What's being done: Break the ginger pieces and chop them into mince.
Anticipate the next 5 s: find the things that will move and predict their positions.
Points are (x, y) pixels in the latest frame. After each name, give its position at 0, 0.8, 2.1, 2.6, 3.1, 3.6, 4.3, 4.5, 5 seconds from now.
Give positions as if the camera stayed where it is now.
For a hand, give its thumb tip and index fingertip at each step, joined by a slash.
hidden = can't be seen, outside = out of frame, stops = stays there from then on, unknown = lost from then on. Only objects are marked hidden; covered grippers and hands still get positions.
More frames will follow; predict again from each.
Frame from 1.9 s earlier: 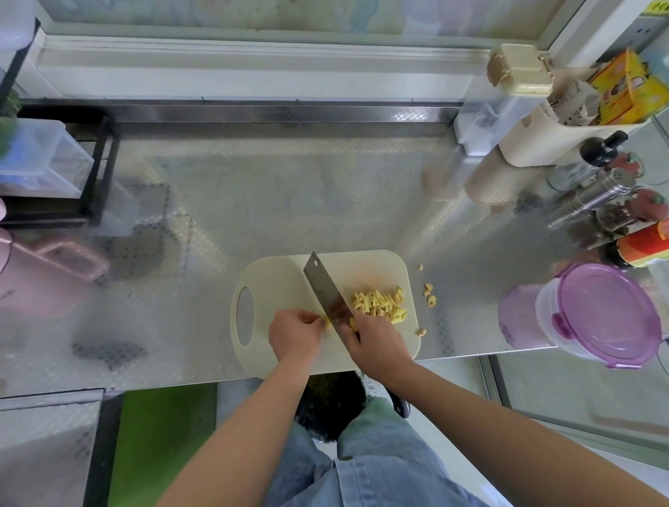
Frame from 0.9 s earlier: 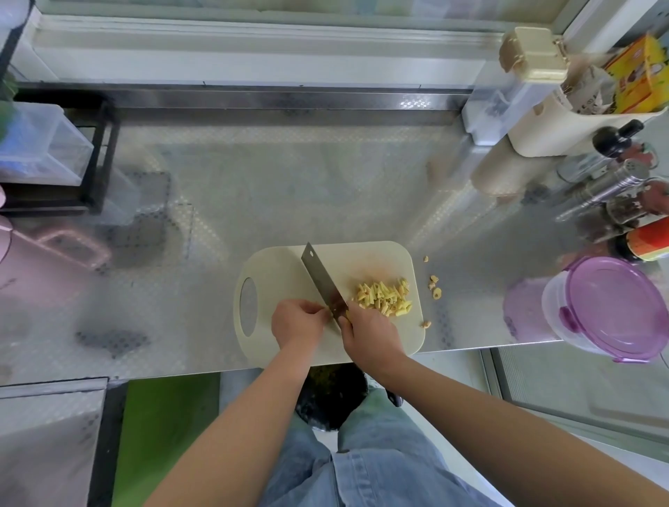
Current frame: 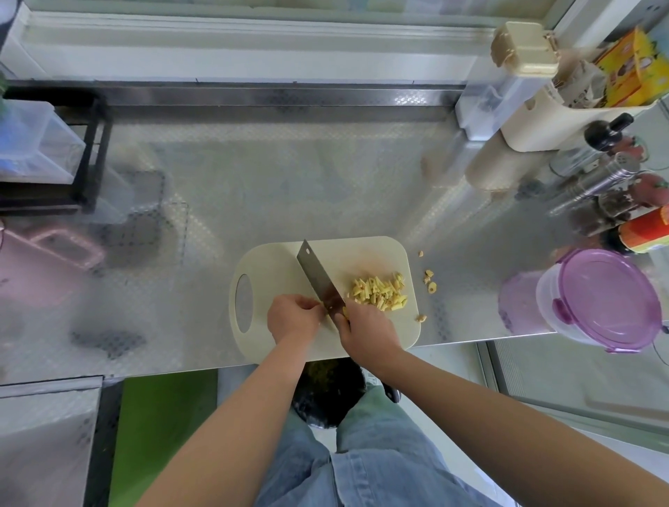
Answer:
black-handled cleaver: (325, 286) (327, 286) (355, 270) (324, 276) (320, 283) (311, 282) (311, 285) (310, 283) (292, 287)
left hand: (323, 307)/(323, 307) (320, 305)/(322, 307) (322, 281)/(326, 300) (316, 276)/(321, 293) (302, 277)/(308, 294) (295, 284)/(295, 292) (292, 286)/(295, 297) (298, 284)/(302, 299) (270, 283)/(277, 295)
right hand: (340, 310)/(347, 316) (340, 312)/(350, 320) (365, 302)/(371, 304) (354, 299)/(351, 273) (345, 298)/(335, 268) (331, 287)/(328, 260) (326, 292)/(322, 262) (321, 287)/(322, 258) (317, 313)/(305, 277)

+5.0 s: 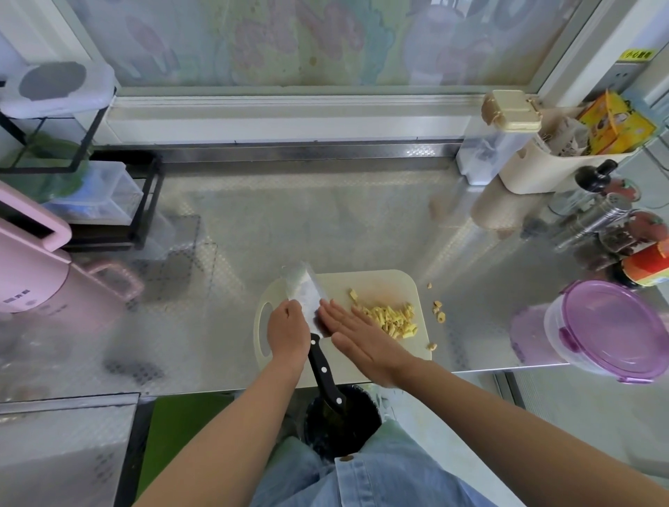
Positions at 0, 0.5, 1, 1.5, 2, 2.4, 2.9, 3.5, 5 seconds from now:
black-handled cleaver: (310, 312) (311, 311) (333, 308) (331, 304) (324, 295) (325, 302) (324, 287) (382, 295) (398, 298)
left hand: (291, 308)/(298, 318) (287, 309)/(294, 317) (315, 301)/(320, 319) (311, 298)/(317, 316) (313, 296)/(320, 314) (311, 303)/(313, 320) (321, 289)/(333, 308) (355, 301)/(348, 284) (344, 283)/(353, 292)
right hand: (333, 333)/(323, 303) (342, 324)/(340, 292) (373, 273)/(341, 292) (375, 278)/(338, 299) (344, 314)/(335, 286) (353, 317)/(342, 302) (336, 337)/(327, 306) (394, 324)/(400, 325) (414, 325)/(423, 330)

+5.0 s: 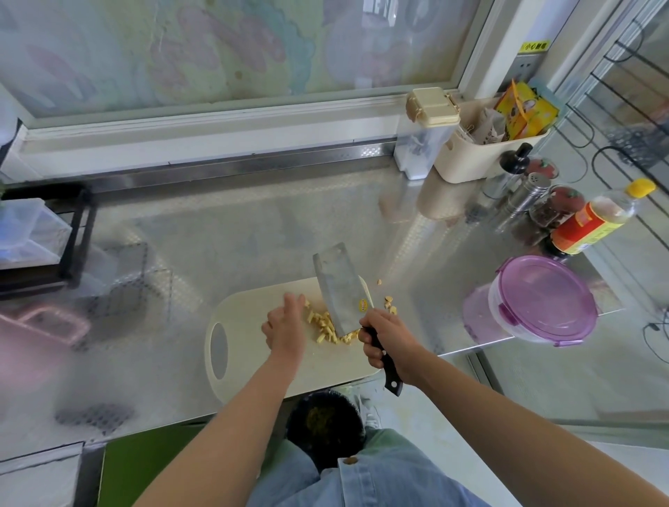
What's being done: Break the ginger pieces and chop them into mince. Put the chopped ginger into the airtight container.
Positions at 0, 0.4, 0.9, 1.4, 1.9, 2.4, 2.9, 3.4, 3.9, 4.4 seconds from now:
black-handled cleaver: (345, 299) (340, 298) (337, 289) (221, 326) (171, 337) (169, 328) (165, 340) stops
clear round plastic container: (517, 308) (517, 308) (517, 308) (517, 308) (517, 308) (517, 308) (517, 308) (514, 311) (450, 300) (416, 296)
purple clip-on lid: (547, 299) (547, 299) (547, 299) (547, 299) (547, 299) (547, 299) (547, 299) (534, 299) (464, 287) (422, 287)
left hand: (288, 292)/(303, 300) (264, 297)/(316, 297) (276, 289)/(311, 294) (211, 333)/(218, 333) (176, 366)/(142, 344) (191, 358)/(168, 338) (400, 363)/(415, 347) (434, 342)/(428, 334) (469, 272)/(429, 281) (410, 280)/(397, 277)
right hand: (361, 323)/(368, 327) (356, 319)/(366, 326) (351, 313)/(353, 322) (246, 357)/(244, 327) (250, 367)/(245, 336) (259, 363)/(251, 342) (434, 349)/(435, 335) (527, 306)/(497, 325) (496, 317)/(484, 340) (475, 283)/(471, 306)

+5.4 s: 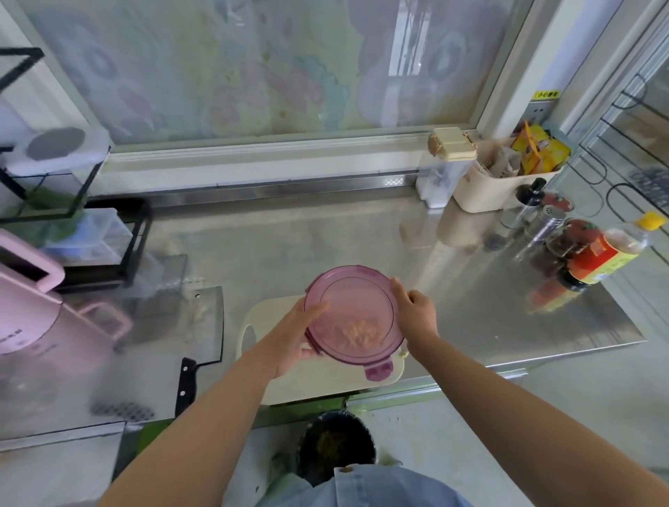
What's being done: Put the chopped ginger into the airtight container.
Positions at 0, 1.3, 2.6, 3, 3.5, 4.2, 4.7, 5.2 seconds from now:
clear round plastic container: (353, 323) (365, 341) (324, 319) (346, 314) (356, 312) (369, 308) (383, 309) (381, 309)
purple clip-on lid: (355, 315) (368, 343) (324, 292) (357, 286) (362, 277) (487, 310) (469, 286) (459, 274)
left hand: (333, 300)/(330, 296) (346, 337)/(340, 310) (312, 291)/(302, 291) (328, 275)/(338, 283) (355, 281)/(332, 275) (353, 302)/(353, 307) (366, 304)/(369, 303) (362, 317)/(366, 308)
right hand: (394, 277)/(409, 305) (389, 276)/(392, 298) (355, 336)/(347, 283) (353, 305)/(353, 282) (374, 294)/(370, 274) (500, 325)/(499, 329) (500, 324)/(494, 318) (439, 309)/(432, 320)

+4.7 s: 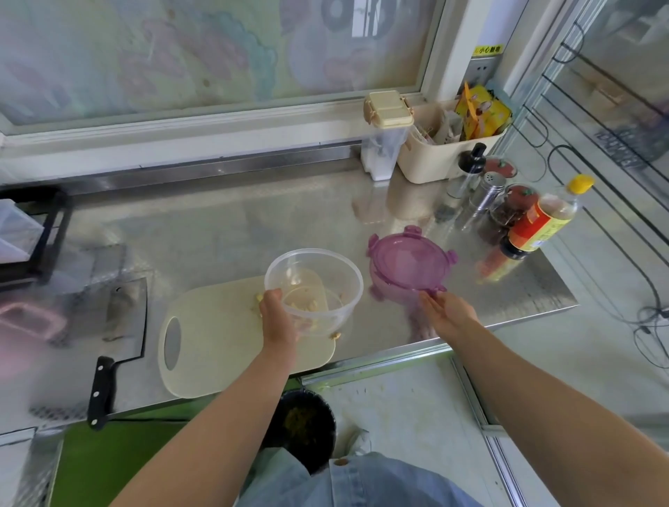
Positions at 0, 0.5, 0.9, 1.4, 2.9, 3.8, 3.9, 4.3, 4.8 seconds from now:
clear round plastic container: (314, 292) (312, 292) (302, 312) (280, 353) (287, 446) (297, 432) (298, 432) (295, 435) (292, 436)
purple clip-on lid: (410, 261) (398, 249) stops
pile of chopped ginger: (300, 309) (300, 309) (300, 309) (300, 309) (300, 309) (290, 327) (289, 329) (284, 344) (283, 353)
left hand: (281, 290)/(291, 287) (278, 303)/(287, 293) (242, 319)/(265, 316) (234, 406)/(232, 358) (249, 445)/(256, 437) (256, 429)/(266, 416) (256, 429)/(265, 418) (255, 427)/(266, 421) (252, 428)/(261, 418)
right hand: (433, 299)/(429, 293) (361, 289)/(360, 300) (331, 322)/(321, 331) (314, 363)/(294, 360) (302, 374)/(292, 369) (298, 343)/(296, 313) (295, 354)/(295, 322) (298, 395)/(285, 371) (281, 363)/(273, 327)

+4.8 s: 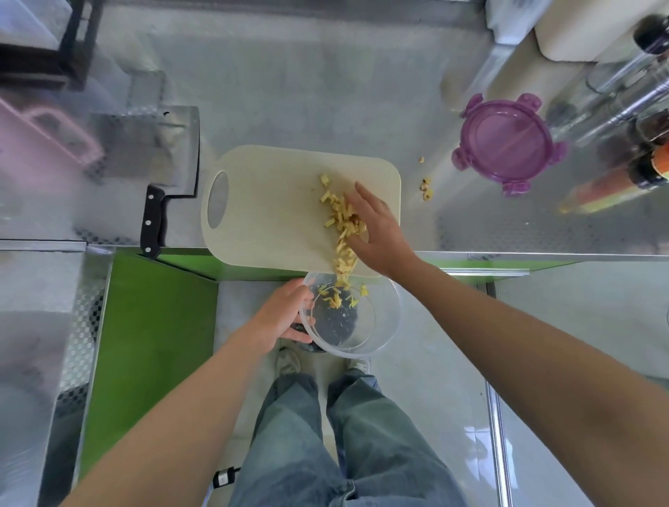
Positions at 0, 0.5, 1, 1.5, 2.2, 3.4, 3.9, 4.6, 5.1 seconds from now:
cream cutting board: (302, 210) (302, 210) (302, 210) (302, 210) (302, 210) (297, 200) (304, 197) stops
clear round plastic container: (349, 312) (345, 313) (337, 311) (331, 312) (331, 311) (331, 309) (346, 307) stops
pile of chopped ginger: (344, 232) (336, 284) (332, 298) (325, 299) (328, 304) (326, 303) (340, 303) stops
left hand: (309, 295)/(319, 287) (307, 293)/(317, 289) (296, 294)/(303, 288) (292, 292)/(301, 286) (290, 292)/(297, 289) (289, 291)/(298, 286) (304, 290)/(313, 284) stops
right hand: (350, 238)/(345, 198) (352, 291)/(334, 280) (329, 209)/(324, 177) (327, 282)/(307, 267) (331, 255)/(313, 241) (362, 257)/(338, 232) (371, 247)/(354, 221) (363, 274)/(343, 250) (351, 259)/(333, 234)

